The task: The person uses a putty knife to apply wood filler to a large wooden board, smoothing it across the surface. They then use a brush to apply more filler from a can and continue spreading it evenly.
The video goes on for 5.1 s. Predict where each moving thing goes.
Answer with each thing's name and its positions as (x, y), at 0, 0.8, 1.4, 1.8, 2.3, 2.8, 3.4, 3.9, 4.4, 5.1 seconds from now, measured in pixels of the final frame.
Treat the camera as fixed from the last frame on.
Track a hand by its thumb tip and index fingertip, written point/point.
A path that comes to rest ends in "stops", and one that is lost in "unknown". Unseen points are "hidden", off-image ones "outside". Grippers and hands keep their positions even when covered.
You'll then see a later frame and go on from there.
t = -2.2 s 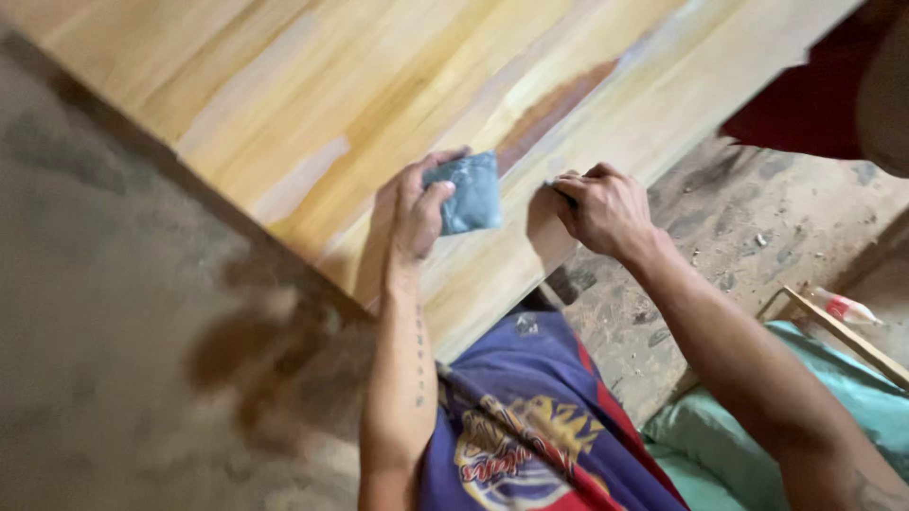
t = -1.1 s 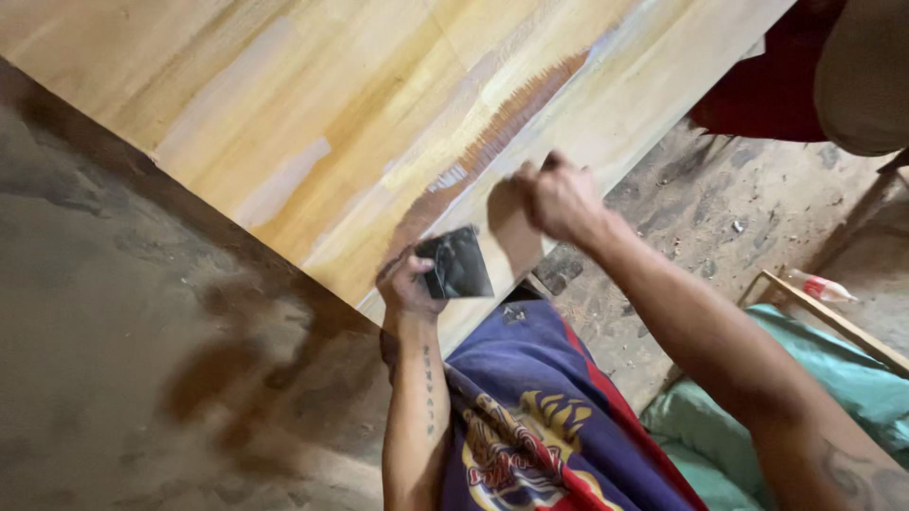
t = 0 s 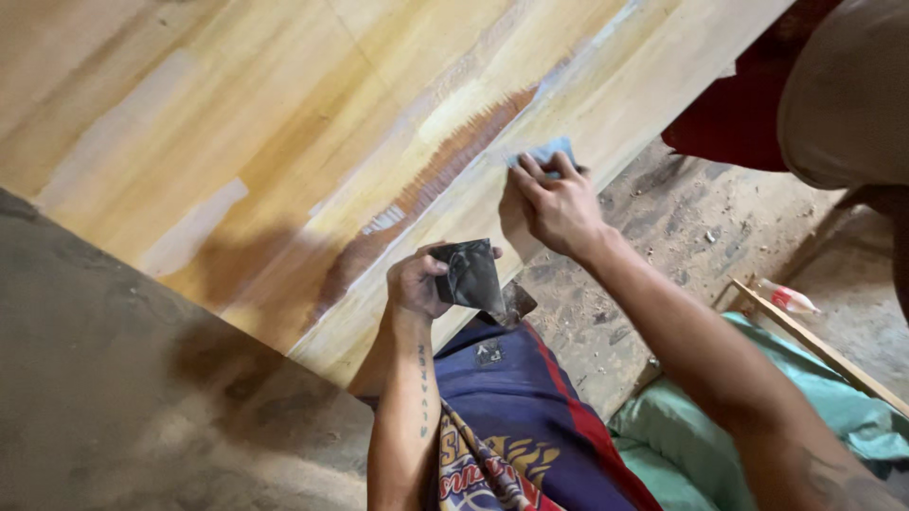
metal putty scraper blade: (467, 275) (473, 293) (465, 283) (463, 285) (458, 282) (462, 275) (459, 274) (457, 265) stops
metal putty scraper blade: (544, 155) (555, 155) (564, 129) (571, 112) (579, 124) (586, 133) (547, 142) (528, 164) (511, 184) (513, 230)
left hand: (433, 267)/(480, 247) (437, 275)/(461, 256) (426, 275)/(460, 251) (420, 277)/(453, 251) (414, 276)/(451, 248) (418, 271)/(448, 245) (418, 265)/(447, 237) stops
right hand: (526, 186)/(514, 158) (530, 185)/(522, 164) (506, 224)/(496, 193) (547, 148)/(538, 120) (535, 170)/(521, 151) (553, 162)/(538, 142) (532, 186)/(515, 156) (555, 167)/(543, 146) (512, 204)/(508, 192) (524, 121)/(527, 105)

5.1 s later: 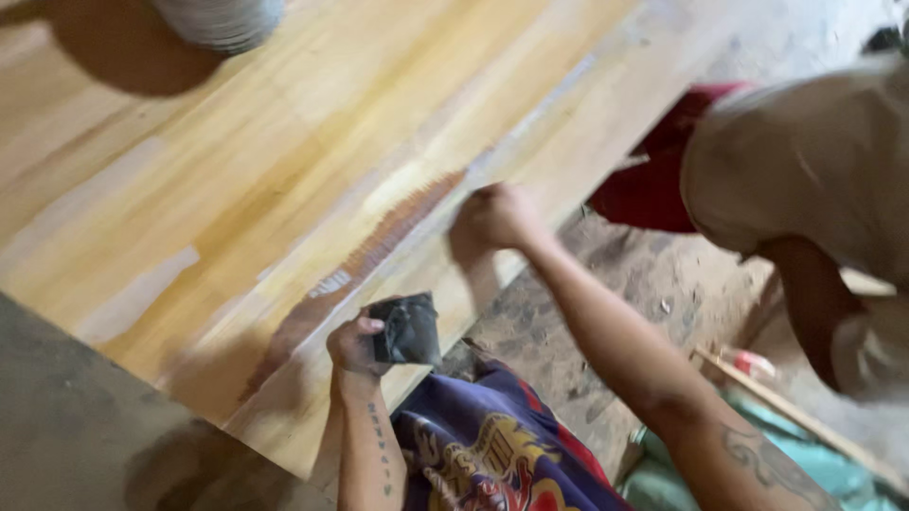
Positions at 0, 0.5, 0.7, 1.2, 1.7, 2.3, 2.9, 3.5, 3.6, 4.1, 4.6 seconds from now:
metal putty scraper blade: (405, 329) (360, 331) (317, 361) (102, 462) outside outside outside hidden hidden hidden outside
metal putty scraper blade: (457, 294) (457, 330) (401, 388) outside outside outside outside hidden hidden hidden hidden
left hand: (369, 327)/(402, 300) (350, 336)/(346, 320) (289, 361)/(303, 339) (70, 468)/(72, 445) outside outside outside unknown
right hand: (460, 201)/(463, 189) (485, 304)/(453, 293) (441, 369)/(403, 346) (151, 497)/(132, 475) outside outside outside unknown

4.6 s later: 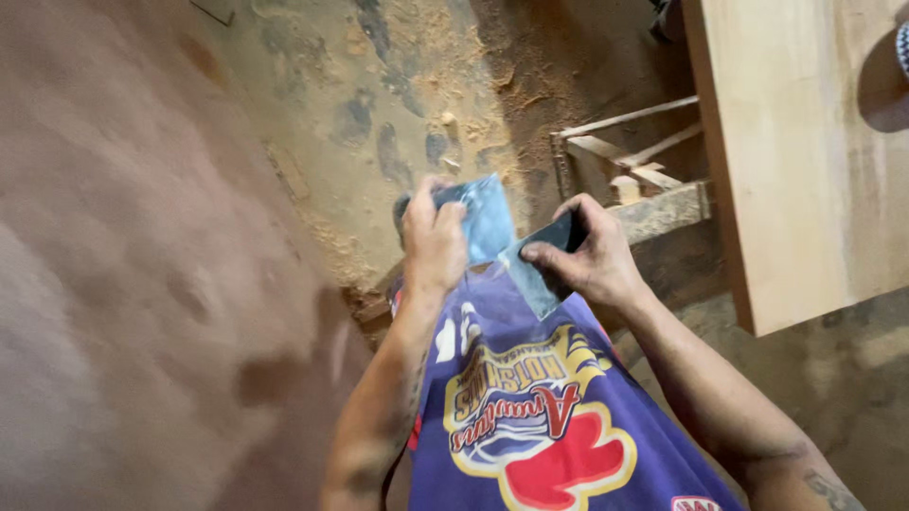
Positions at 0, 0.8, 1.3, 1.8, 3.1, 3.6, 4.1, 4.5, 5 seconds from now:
metal putty scraper blade: (476, 217) (447, 12) outside outside outside outside outside outside outside
metal putty scraper blade: (541, 265) outside outside outside outside outside outside outside outside
left hand: (454, 208)/(455, 196) outside outside outside outside outside outside outside outside
right hand: (523, 252)/(554, 229) (505, 69)/(532, 13) outside outside outside outside outside outside outside

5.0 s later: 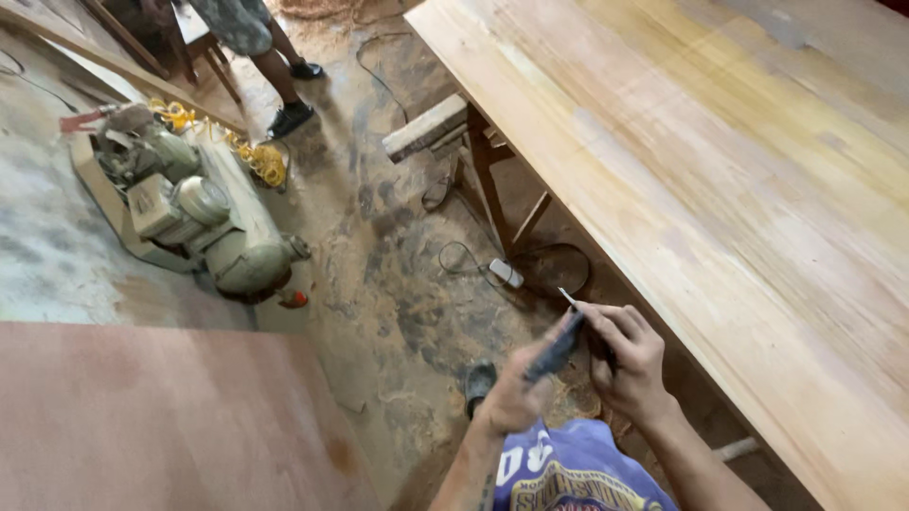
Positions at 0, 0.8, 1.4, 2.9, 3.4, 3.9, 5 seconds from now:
metal putty scraper blade: (554, 349) (548, 326) (561, 358) (549, 368) (542, 352) (555, 348) (662, 368)
metal putty scraper blade: (577, 305) (540, 367) (651, 316) (577, 356) (617, 348) (551, 385) (678, 428)
left hand: (543, 376)/(563, 324) (568, 354)/(566, 300) (572, 391)/(558, 320) (558, 390)/(564, 320) (533, 357)/(519, 309) (571, 391)/(569, 314) (540, 427)/(544, 380)
right hand: (601, 331)/(584, 304) (570, 407)/(553, 362) (637, 309)/(636, 285) (592, 377)/(590, 349) (618, 354)/(620, 338) (585, 421)/(575, 395) (688, 423)/(699, 408)

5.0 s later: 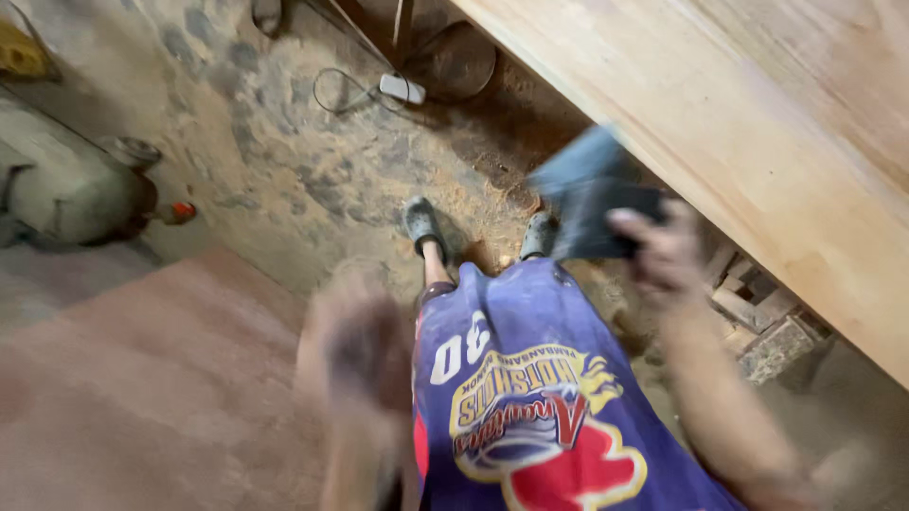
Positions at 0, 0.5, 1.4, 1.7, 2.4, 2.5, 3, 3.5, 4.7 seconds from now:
metal putty scraper blade: (578, 163) (686, 165) (678, 211) (624, 192) (638, 124) (627, 126) (576, 104) (616, 99) outside
metal putty scraper blade: (604, 223) (686, 224) (694, 278) (659, 271) (720, 155) (713, 148) (777, 125) stops
right hand: (613, 219)/(624, 196) (694, 230)/(704, 194) (711, 285)/(717, 251) (678, 265)/(672, 228) (738, 152)/(728, 148) (732, 169)/(735, 175) outside outside outside

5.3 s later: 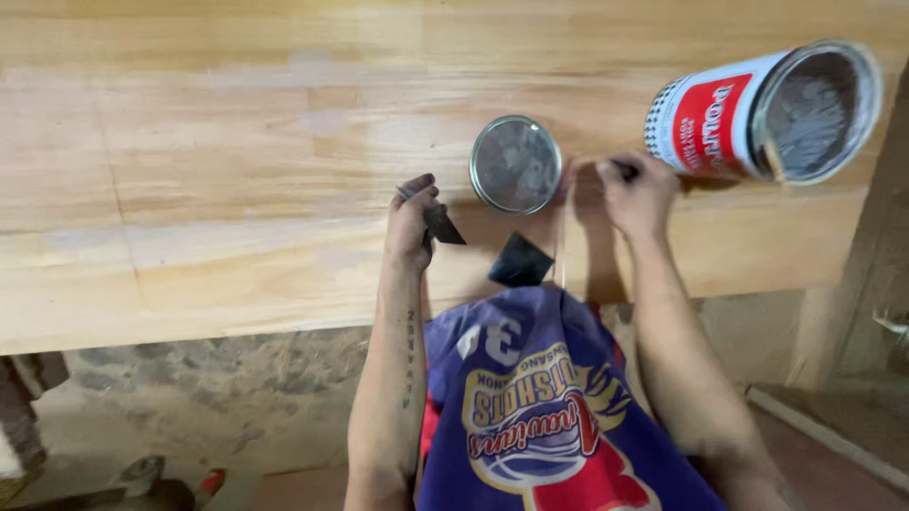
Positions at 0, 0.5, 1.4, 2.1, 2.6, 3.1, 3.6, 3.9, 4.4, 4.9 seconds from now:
metal putty scraper blade: (438, 223) (435, 249) (435, 277) (589, 230) (617, 134) (673, 94) (621, 99) (621, 108) (615, 123) (602, 141)
small thin pale wooden stick: (562, 241) (560, 233) (546, 229) stops
wide wooden stirring stick: (774, 159) (774, 159) (774, 159) (834, 103) (787, 104) (767, 128) (774, 144) (784, 154) (802, 140) (806, 148)
left hand: (430, 196)/(426, 171) (426, 258)/(437, 210) (428, 287)/(429, 233) (580, 262)/(585, 197) (618, 171)/(609, 125) (675, 146)/(649, 86) (616, 141)/(601, 104) (591, 134)/(590, 107) (584, 129)/(587, 111) (568, 129)/(578, 120)
right hand: (604, 166)/(610, 167) (538, 259)/(559, 243) (585, 266)/(603, 253) (838, 117)/(848, 89) (800, 123)/(814, 96) (764, 143)/(783, 116) (797, 165)/(815, 141) (808, 193)/(815, 169) (793, 185)/(815, 152) (784, 195)/(787, 168)

